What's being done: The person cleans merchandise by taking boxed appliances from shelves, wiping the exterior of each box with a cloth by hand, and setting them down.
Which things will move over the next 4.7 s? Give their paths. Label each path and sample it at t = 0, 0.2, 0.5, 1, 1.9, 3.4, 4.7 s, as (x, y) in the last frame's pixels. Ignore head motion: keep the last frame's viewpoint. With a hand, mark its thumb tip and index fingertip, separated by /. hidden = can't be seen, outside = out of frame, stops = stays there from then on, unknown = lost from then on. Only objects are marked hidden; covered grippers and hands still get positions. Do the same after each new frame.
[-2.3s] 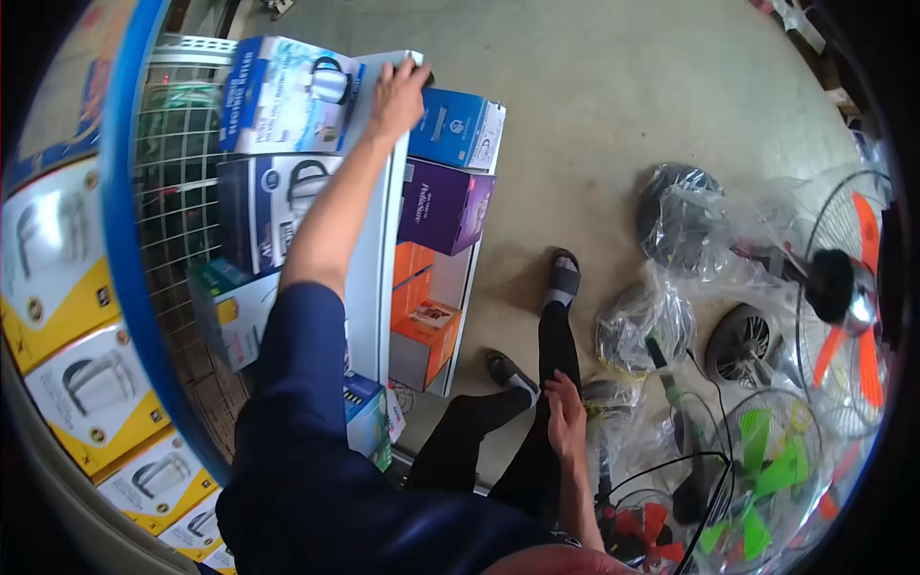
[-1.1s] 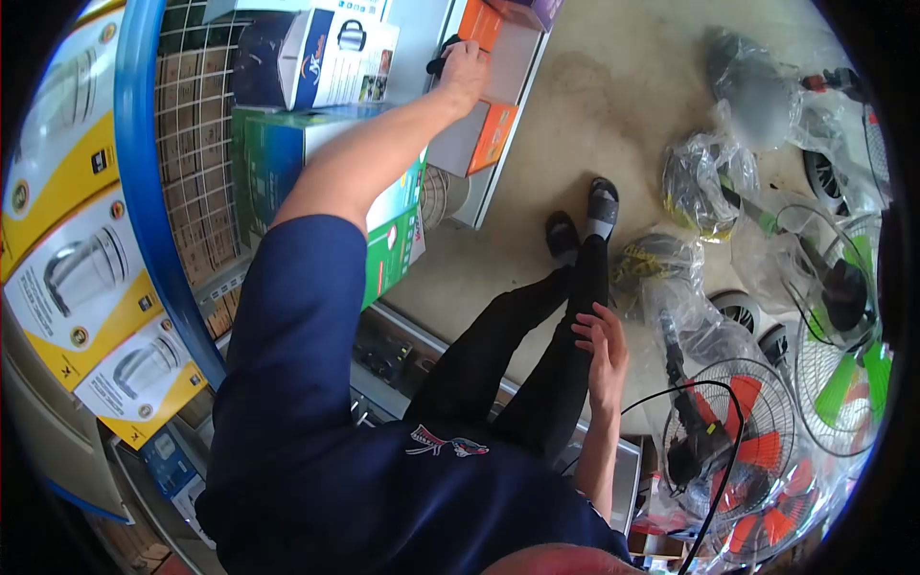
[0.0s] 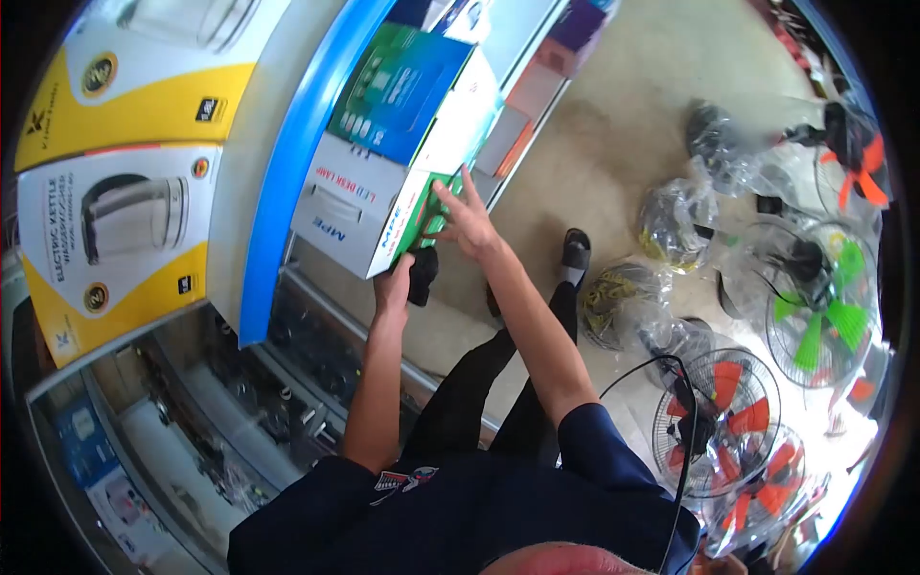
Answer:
black wiping cloth: (423, 275) (415, 312) (514, 330) (631, 298) (371, 475) (285, 432) (427, 493)
white MPE LED desk lamp box: (371, 210) (379, 205) (379, 205) (379, 205) (379, 205) (341, 424) outside
left hand: (408, 257)/(398, 240) (406, 293)/(411, 287) (508, 344)/(513, 332) (471, 349)/(472, 328) (358, 477)/(366, 467) (277, 431)/(270, 412) (434, 502)/(458, 474)
right hand: (440, 184)/(470, 170) (481, 214)/(503, 194) (508, 319)/(504, 311) (646, 248)/(624, 270) (401, 337)/(417, 315) (313, 446)/(352, 458) outside

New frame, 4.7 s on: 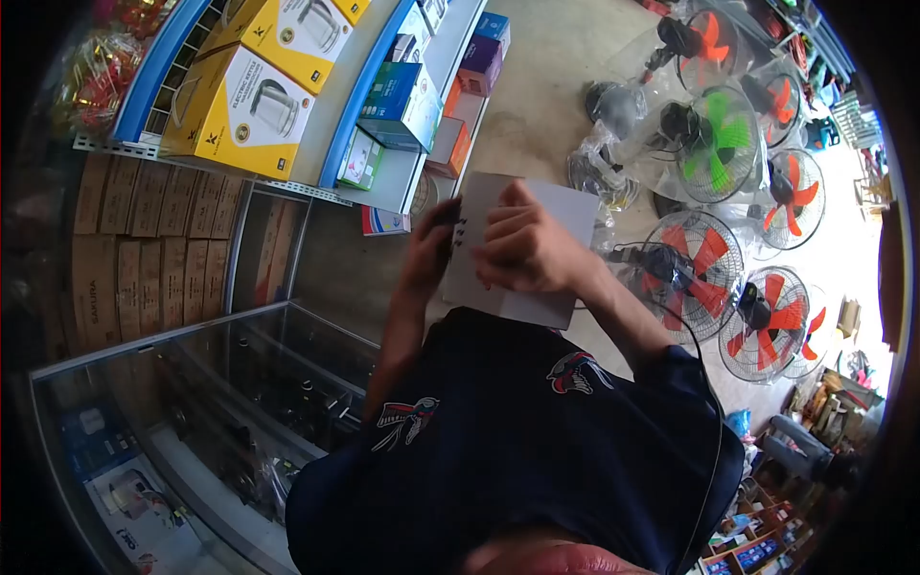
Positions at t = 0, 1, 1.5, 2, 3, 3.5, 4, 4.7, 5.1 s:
black wiping cloth: (447, 230) (518, 332) (516, 313) (523, 348) (528, 317) (597, 304) (515, 361) (464, 338) (428, 305)
white MPE LED desk lamp box: (520, 247) (571, 303) (572, 300) (573, 296) (577, 314) (623, 324) (617, 279) (557, 161) (527, 154)
left hand: (452, 226)/(461, 205) (518, 317)/(517, 303) (514, 312)/(505, 295) (524, 357)/(508, 336) (541, 337)/(540, 314) (587, 321)/(609, 298) (515, 379)/(524, 361) (466, 341)/(463, 327) (429, 308)/(430, 298)
right hand: (479, 257)/(511, 261) (547, 299)/(558, 284) (592, 295)/(585, 293) (602, 279)/(589, 279) (577, 300)/(573, 298) (594, 325)/(600, 329) (598, 252)/(618, 265) (566, 129)/(561, 133) (537, 133)/(535, 141)

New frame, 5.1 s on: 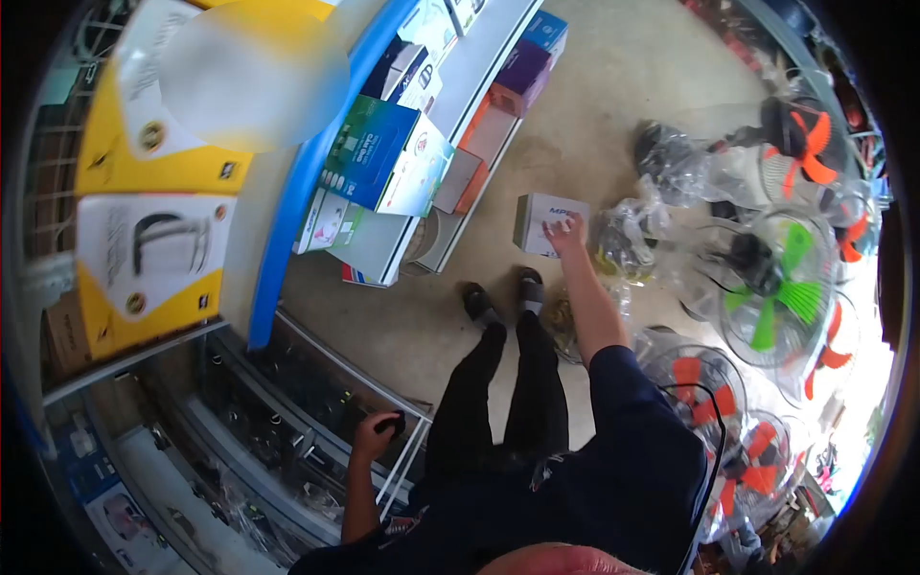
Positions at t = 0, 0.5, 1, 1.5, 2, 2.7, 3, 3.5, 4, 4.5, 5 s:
black wiping cloth: (391, 424) (414, 418) (421, 418) (412, 421) (361, 219) (386, 218) (420, 258) (426, 280) (429, 286) (450, 229) (483, 256)
white MPE LED desk lamp box: (552, 226) (532, 204) (524, 207) stops
blue-green desk lamp box: (385, 155) (385, 155) (387, 176) (395, 166) (395, 164) (485, 204) (516, 263) (540, 270) (538, 262) (493, 313) (484, 343)
left hand: (392, 427)/(394, 416) (415, 421)/(419, 408) (422, 421)/(424, 406) (414, 424)/(414, 410) (336, 201)/(334, 194) (393, 219)/(385, 198) (426, 256)/(419, 238) (433, 277)/(425, 254) (436, 285)/(429, 266) (456, 236)/(465, 225) (486, 259)/(493, 249)
right hand: (570, 211)/(566, 216) (531, 188)/(535, 188) (372, 190)/(342, 147) (363, 169)/(349, 126) (390, 138)/(411, 121) (515, 215)/(517, 201) (538, 302)/(550, 276) (560, 308)/(567, 293) (551, 300)/(563, 282) (526, 369)/(528, 311) (528, 385)/(534, 348)

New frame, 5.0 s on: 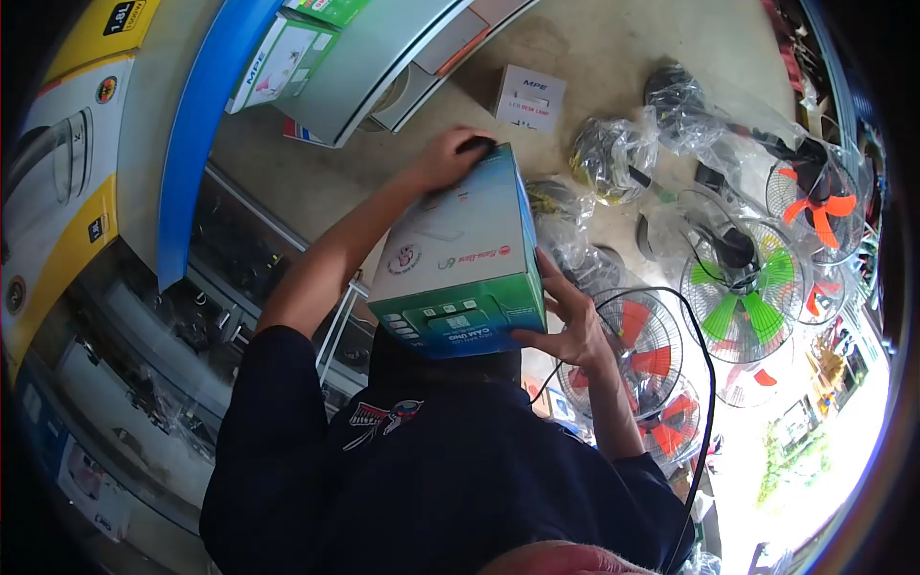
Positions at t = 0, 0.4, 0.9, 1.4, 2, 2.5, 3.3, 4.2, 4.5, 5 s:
black wiping cloth: (477, 147) (434, 279) (506, 215) (578, 211) (515, 274) (492, 227) (461, 156) (465, 185) (401, 183) (504, 198)
blue-green desk lamp box: (460, 256) (451, 252) (512, 230) (546, 255) (506, 288) (519, 205) (527, 171) (531, 194) (515, 174) (463, 199)
left hand: (481, 152)/(492, 142) (441, 290)/(466, 267) (495, 219)/(520, 205) (581, 216)/(599, 210) (498, 294)/(531, 280) (481, 263)/(511, 231) (453, 152)/(457, 125) (462, 174)/(460, 155) (410, 198)/(397, 164) (480, 235)/(524, 227)
right hand: (517, 336)/(529, 289) (497, 328)/(506, 285) (526, 289)/(530, 243) (573, 303)/(570, 267) (530, 342)/(525, 291) (517, 260)/(538, 228) (562, 228)/(493, 220) (531, 267)/(519, 234) (512, 244)/(498, 208) (484, 278)/(479, 243)

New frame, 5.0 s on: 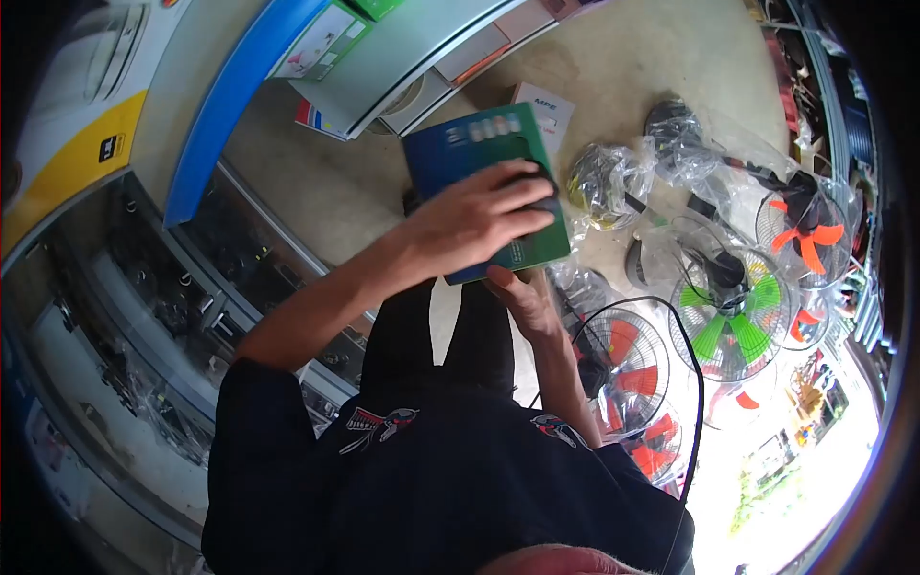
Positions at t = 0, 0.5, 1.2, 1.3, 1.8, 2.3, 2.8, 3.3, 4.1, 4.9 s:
black wiping cloth: (532, 187) (484, 207) (491, 156) (483, 156) (445, 154) (439, 262) (382, 260) (387, 271) (340, 318) (333, 286)
blue-green desk lamp box: (486, 190) (538, 159) (538, 248) (529, 242) (508, 251) (520, 260) (525, 173) (514, 162) (503, 152) (503, 152)
green MPE lamp box: (322, 43) (322, 43) (322, 43) (322, 43) (322, 43) (322, 43) (322, 43) (322, 43) hidden (231, 100)
left hand: (504, 222)/(549, 215) (465, 224)/(495, 217) (483, 156)/(501, 151) (482, 200)/(499, 194) (440, 193)/(459, 189) (448, 244)/(464, 245) (381, 247)/(392, 247) (389, 263)/(402, 260) (329, 309)/(341, 296) (322, 282)/(329, 265)
right hand: (502, 266)/(494, 236) (527, 230)/(519, 214) (554, 380)/(554, 332) (549, 383)/(541, 329) (528, 383)/(529, 326) (528, 356)/(523, 320) (512, 206)/(504, 199) (502, 191)/(496, 185) (243, 94)/(243, 63) (294, 139)/(296, 118)

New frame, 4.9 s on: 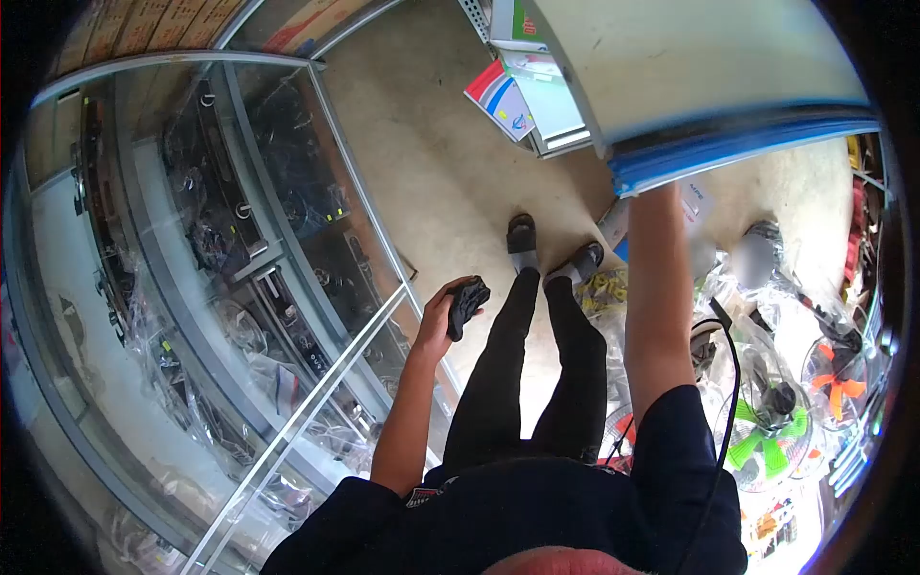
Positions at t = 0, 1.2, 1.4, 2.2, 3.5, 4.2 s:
black wiping cloth: (466, 305) (649, 306) (684, 268) (649, 292) (610, 284) (588, 358)
green MPE lamp box: (517, 23) (675, 312) (677, 336) (684, 365) (598, 332) (580, 354)
left hand: (453, 295)/(469, 278) (651, 319)/(666, 291) (690, 271)/(710, 250) (662, 300)/(665, 286) (616, 283)/(627, 281) (579, 365)/(603, 365)
right hand: (553, 124)/(560, 100) (696, 370)/(694, 352) (694, 408)/(693, 389) (729, 411)/(736, 390) (616, 366)/(639, 329) (580, 399)/(606, 370)

